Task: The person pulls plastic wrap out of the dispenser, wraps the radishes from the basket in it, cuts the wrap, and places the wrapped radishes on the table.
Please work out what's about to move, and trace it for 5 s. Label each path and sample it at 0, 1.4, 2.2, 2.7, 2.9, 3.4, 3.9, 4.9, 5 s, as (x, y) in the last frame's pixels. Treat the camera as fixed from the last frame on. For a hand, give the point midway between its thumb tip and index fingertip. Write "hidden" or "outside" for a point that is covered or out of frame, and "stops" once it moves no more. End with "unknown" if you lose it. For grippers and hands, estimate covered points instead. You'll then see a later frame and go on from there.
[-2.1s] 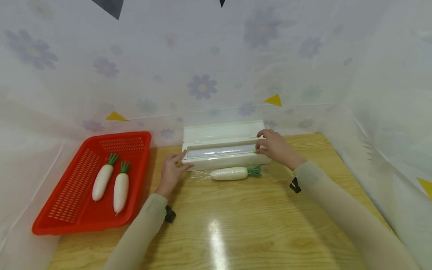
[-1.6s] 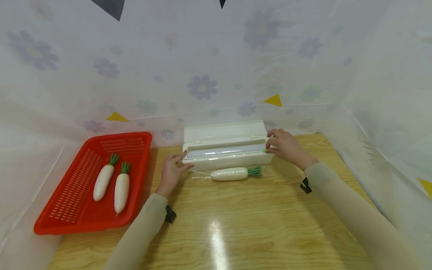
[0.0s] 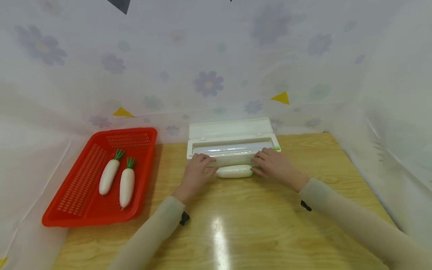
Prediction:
white radish with green top: (238, 171) (236, 179) (238, 198) (237, 194) (237, 194) (236, 187) (235, 185) (233, 180) (233, 180)
clear plastic wrap sheet: (233, 164) (233, 175) (233, 192) (233, 189) (233, 189) (233, 185) hidden hidden hidden
left hand: (218, 162) (226, 179) (230, 200) (231, 196) (231, 192) (228, 186) (227, 185) (223, 181) (222, 182)
right hand: (255, 165) (244, 180) (246, 198) (245, 196) (246, 195) (245, 186) (245, 184) (245, 181) (246, 180)

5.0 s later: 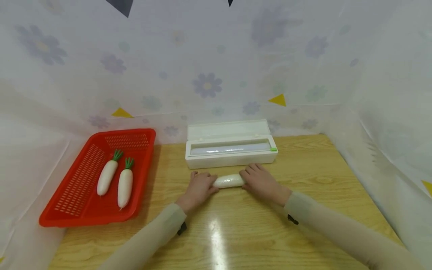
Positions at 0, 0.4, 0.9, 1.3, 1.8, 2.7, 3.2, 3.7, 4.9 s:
white radish with green top: (231, 181) (233, 188) (235, 192) (234, 188) (234, 185) (234, 184) stops
left hand: (221, 183) (221, 191) (222, 193) (221, 187) (221, 187) (219, 186) (219, 182) (221, 187) (211, 181)

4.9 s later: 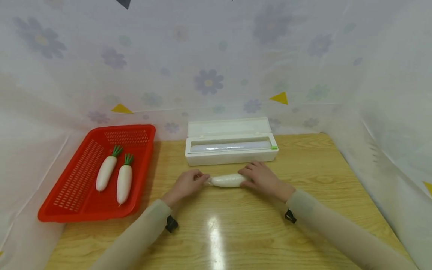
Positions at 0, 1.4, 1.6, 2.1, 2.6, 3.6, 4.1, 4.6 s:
left hand: (210, 179) (220, 170) (216, 175) (219, 178) (224, 179) (229, 176) stops
right hand: (241, 179) (241, 178) (241, 178) (240, 177) (240, 177) (240, 178) (241, 178) (254, 169)

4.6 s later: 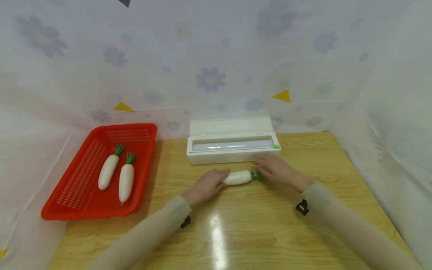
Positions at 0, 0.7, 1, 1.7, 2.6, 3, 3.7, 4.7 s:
white radish with green top: (238, 178) (237, 179) (237, 179) (237, 178) (237, 177) (237, 177) (236, 176) (239, 188)
left hand: (231, 177) (228, 179) (228, 179) (228, 178) (226, 179) (226, 181) (224, 180) (227, 193)
right hand: (256, 168) (265, 173) (265, 173) (263, 167) (263, 172) (261, 176) (259, 173) (262, 172)

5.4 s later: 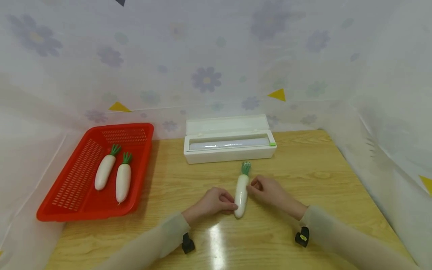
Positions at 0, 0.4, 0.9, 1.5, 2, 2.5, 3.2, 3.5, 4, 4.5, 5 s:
white radish with green top: (242, 193) (247, 193) (249, 190) (281, 164) (322, 147) (325, 146) stops
left hand: (238, 206) (247, 209) (231, 198) (215, 185) (211, 181) (208, 182) (208, 182) (210, 180) (202, 153) (196, 148) (196, 149)
right hand: (252, 186) (249, 189) (252, 189) (285, 164) (325, 147) (329, 146) (329, 144) (325, 137) (287, 134) (268, 146) (266, 145)

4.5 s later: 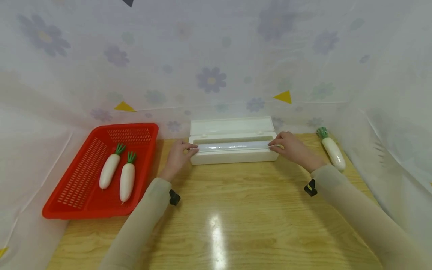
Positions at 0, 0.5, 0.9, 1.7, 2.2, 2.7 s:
clear plastic wrap sheet: (234, 148) (233, 147) (231, 144) (232, 142) (232, 138) hidden
left hand: (200, 149) (200, 150) (199, 145) (198, 141) (196, 134) unknown
right hand: (272, 148) (270, 147) (268, 143) (269, 138) (272, 130) unknown

